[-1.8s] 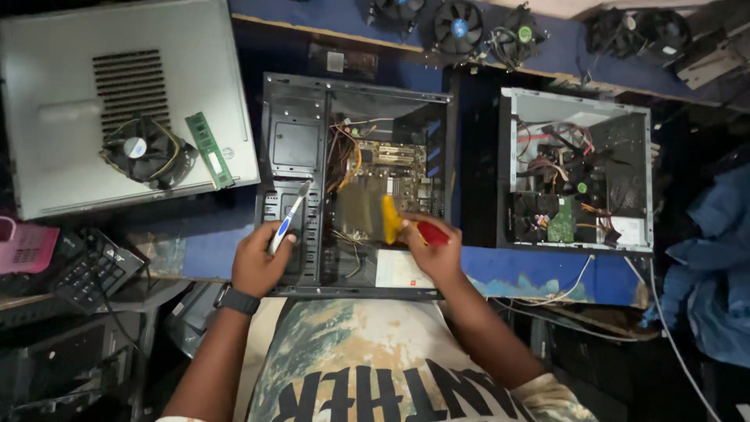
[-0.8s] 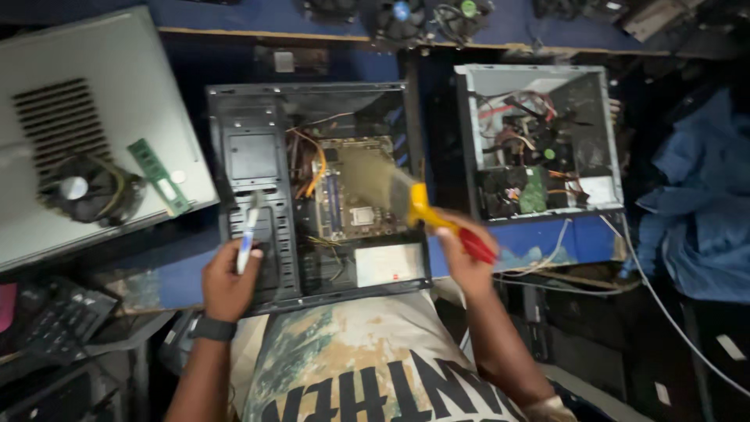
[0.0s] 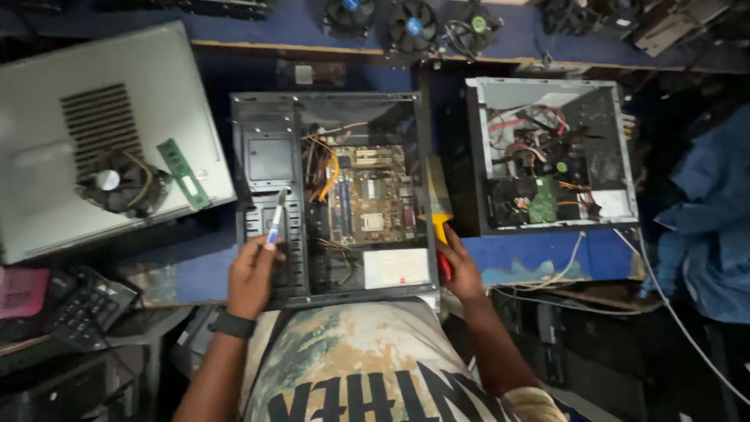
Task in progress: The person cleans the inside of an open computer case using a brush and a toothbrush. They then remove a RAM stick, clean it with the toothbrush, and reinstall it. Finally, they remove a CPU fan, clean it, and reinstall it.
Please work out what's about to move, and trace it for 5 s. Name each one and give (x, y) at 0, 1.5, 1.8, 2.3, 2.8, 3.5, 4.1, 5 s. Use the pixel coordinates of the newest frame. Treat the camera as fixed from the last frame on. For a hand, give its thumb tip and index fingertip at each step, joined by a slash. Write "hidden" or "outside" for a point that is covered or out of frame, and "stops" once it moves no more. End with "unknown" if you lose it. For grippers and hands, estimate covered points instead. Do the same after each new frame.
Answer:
paintbrush with yellow and red handle: (439, 219) (422, 217) stops
white and blue toothbrush: (277, 223) (366, 230) (367, 236) (367, 242) (416, 207) (393, 231) (377, 260) (376, 279)
green RAM stick: (183, 173) (167, 171) (167, 192) (317, 275) (371, 227) (338, 232) stops
left hand: (270, 246)/(277, 241) (184, 199)/(165, 205) (184, 219)/(167, 215) (293, 262)/(301, 238) (358, 258)/(357, 250) (324, 247)/(331, 245) stops
right hand: (440, 268)/(436, 240) (363, 256)/(357, 247) (367, 258)/(361, 253) (355, 272)/(351, 248) (374, 240)/(379, 238) (408, 248)/(408, 246) (402, 272)/(396, 259) (398, 281)/(397, 270)

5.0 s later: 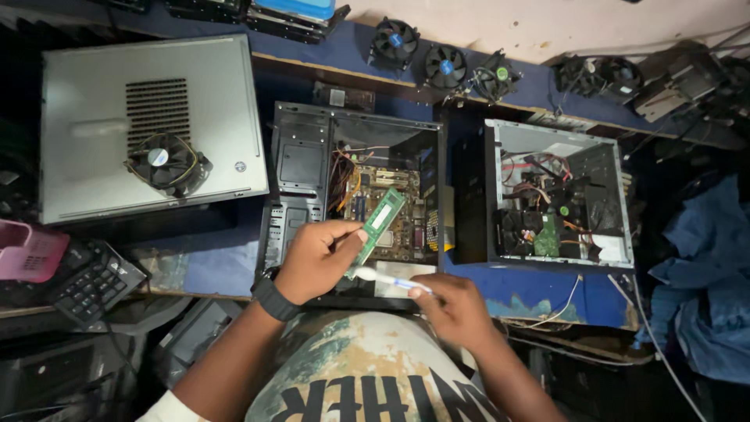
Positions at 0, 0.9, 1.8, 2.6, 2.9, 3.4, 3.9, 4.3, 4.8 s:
white and blue toothbrush: (398, 282) (399, 280) (379, 289) (397, 262) (455, 225) (398, 280) (412, 271) (387, 281) (384, 290)
green RAM stick: (374, 232) (371, 242) (356, 237) (358, 228) (355, 240) (353, 244) (341, 261) (332, 272) (334, 285)
left hand: (363, 237)/(368, 238) (361, 248)/(366, 248) (346, 238)/(351, 244) (349, 231)/(352, 237) (342, 242)/(349, 243) (342, 246)/(349, 250) (324, 253)/(328, 250) (325, 268)/(325, 264) (330, 282)/(326, 278)
right hand: (420, 287)/(418, 278) (422, 283)/(420, 278) (399, 296)/(396, 295) (416, 276)/(407, 276) (459, 245)/(455, 251) (416, 288)/(417, 282) (417, 281)/(411, 287) (395, 291)/(398, 290) (390, 295)/(399, 304)

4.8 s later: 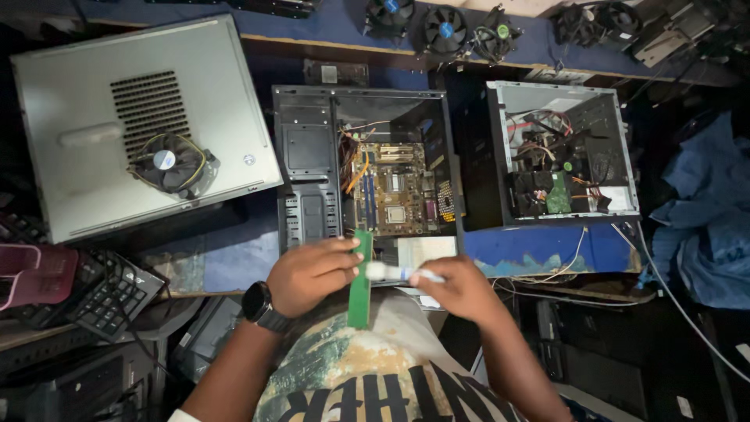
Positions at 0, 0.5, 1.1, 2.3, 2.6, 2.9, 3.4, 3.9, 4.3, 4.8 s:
white and blue toothbrush: (404, 274) (408, 273) (428, 262) (442, 256) (445, 243) (450, 242) (435, 288) (460, 233) (439, 256) (430, 273)
green RAM stick: (360, 279) (357, 240) (379, 245) (391, 270) (387, 264) (391, 257) (398, 255) (397, 254) (396, 249) (399, 247)
left hand: (355, 276)/(351, 273) (355, 253)/(354, 235) (378, 255)/(381, 239) (389, 278)/(393, 261) (387, 272)/(391, 255) (391, 265)/(392, 247) (398, 265)/(398, 249) (397, 260)/(397, 245) stops
right hand: (411, 279)/(420, 286) (420, 280)/(424, 282) (436, 270)/(442, 265) (453, 267)/(459, 263) (459, 262)/(464, 261) (457, 258)/(462, 252) (456, 289)/(459, 280) (469, 246)/(480, 239) (451, 268)/(461, 260) (438, 283)/(450, 273)

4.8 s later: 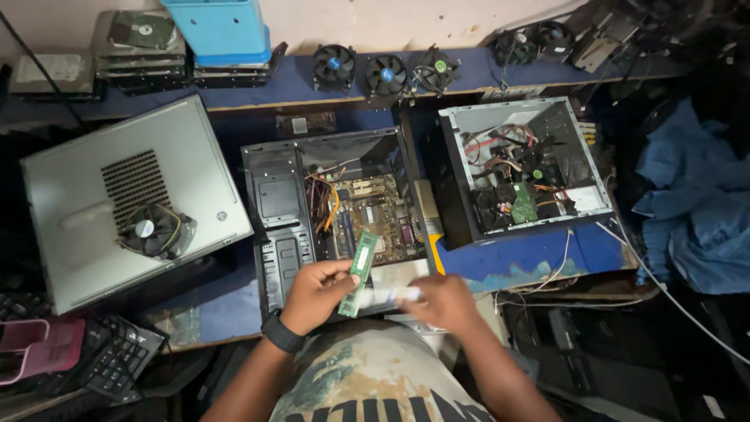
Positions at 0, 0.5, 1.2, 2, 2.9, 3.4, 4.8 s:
white and blue toothbrush: (393, 294) (400, 287) (389, 289) (374, 298) (439, 250) (458, 273) hidden
green RAM stick: (359, 273) (357, 277) (344, 270) (340, 268) (368, 287) (371, 278) (336, 216)
left hand: (356, 282)/(361, 269) (355, 283)/(360, 268) (340, 277)/(345, 262) (337, 275)/(341, 261) (366, 292)/(373, 280) (370, 283)/(371, 274) (326, 235)/(314, 203)
right hand: (400, 302)/(413, 291) (409, 294)/(422, 290) (394, 294)/(399, 291) (384, 301)/(395, 295) (447, 270)/(456, 259) (468, 291)/(470, 280) (356, 236)/(353, 228)

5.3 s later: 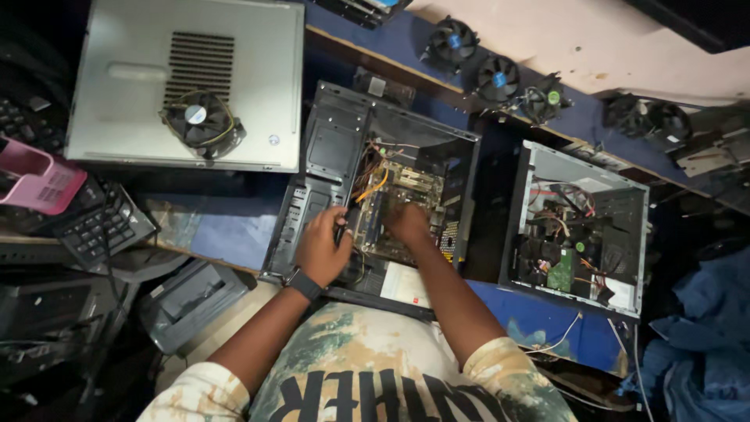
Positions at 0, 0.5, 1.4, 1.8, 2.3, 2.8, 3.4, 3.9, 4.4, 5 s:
left hand: (346, 232)/(343, 209) (347, 235)/(345, 213) (349, 235)/(347, 218) (359, 248)/(359, 236) (374, 262)/(371, 256) (372, 263)/(375, 255) (365, 260)/(372, 248) (364, 258)/(374, 247) (365, 253)/(376, 243) (366, 252)/(377, 243)

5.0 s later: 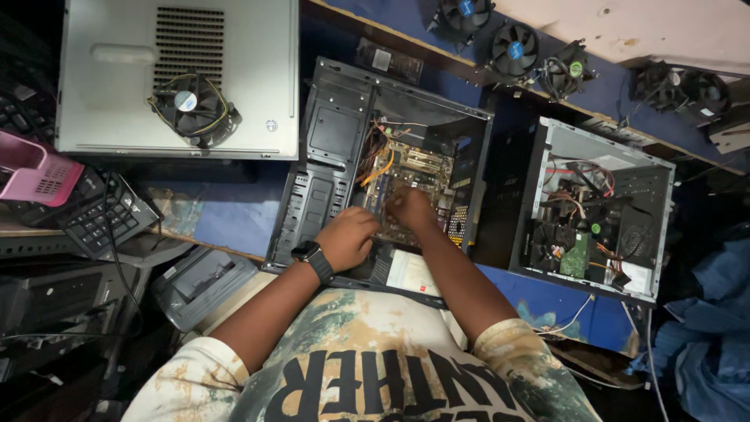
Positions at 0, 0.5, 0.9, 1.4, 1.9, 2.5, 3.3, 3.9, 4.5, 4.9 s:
right hand: (386, 206)/(390, 205) (387, 206)/(392, 188) (382, 216)/(389, 194) (383, 217)/(390, 194) (389, 218)/(392, 193) (388, 224)/(391, 188) (383, 228)/(389, 187) (384, 208)/(397, 171) (390, 205)/(402, 169) (436, 236)/(441, 228)

